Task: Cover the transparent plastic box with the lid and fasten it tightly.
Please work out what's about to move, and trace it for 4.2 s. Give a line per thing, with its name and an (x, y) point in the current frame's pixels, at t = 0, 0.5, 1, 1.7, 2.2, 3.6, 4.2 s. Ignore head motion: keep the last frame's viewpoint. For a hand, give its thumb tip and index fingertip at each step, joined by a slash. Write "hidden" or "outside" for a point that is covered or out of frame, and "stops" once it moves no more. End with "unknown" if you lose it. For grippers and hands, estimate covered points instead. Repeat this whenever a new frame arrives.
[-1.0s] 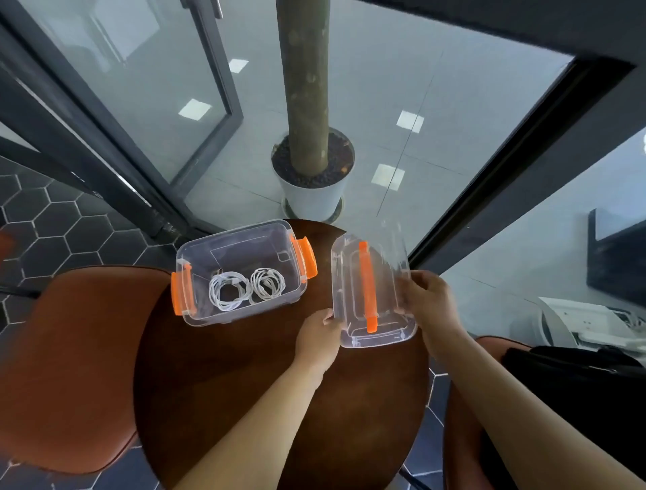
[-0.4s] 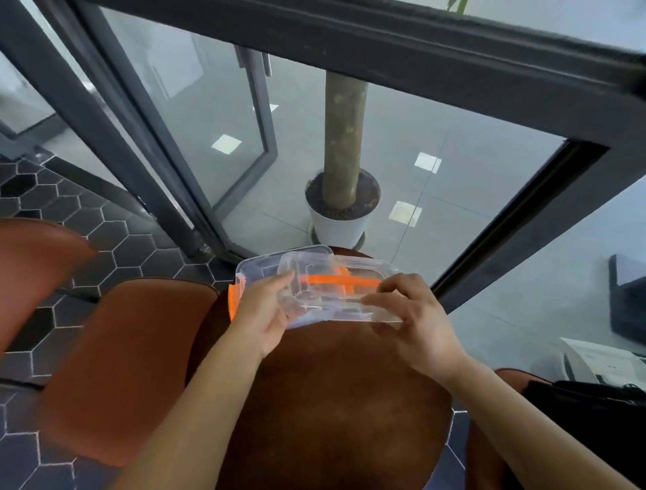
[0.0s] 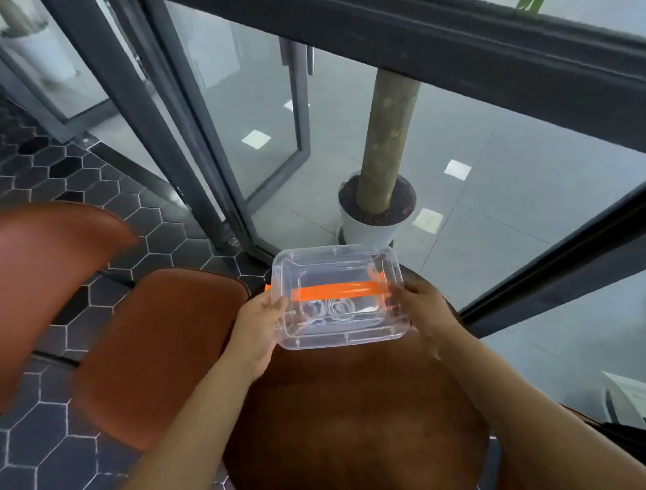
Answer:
clear plastic lid with orange handle: (339, 296) (324, 289) stops
left hand: (285, 296)/(298, 289) (273, 282)/(274, 296) (283, 291)/(279, 294) (284, 307)/(284, 301) (286, 307)/(276, 300) (342, 302)/(322, 266) (343, 302)/(322, 266)
right hand: (393, 285)/(386, 296) (365, 275)/(373, 284) (368, 280)/(379, 275) (365, 281)/(393, 275) (317, 301)/(322, 268) (375, 280)/(382, 288) (373, 296)/(378, 288)

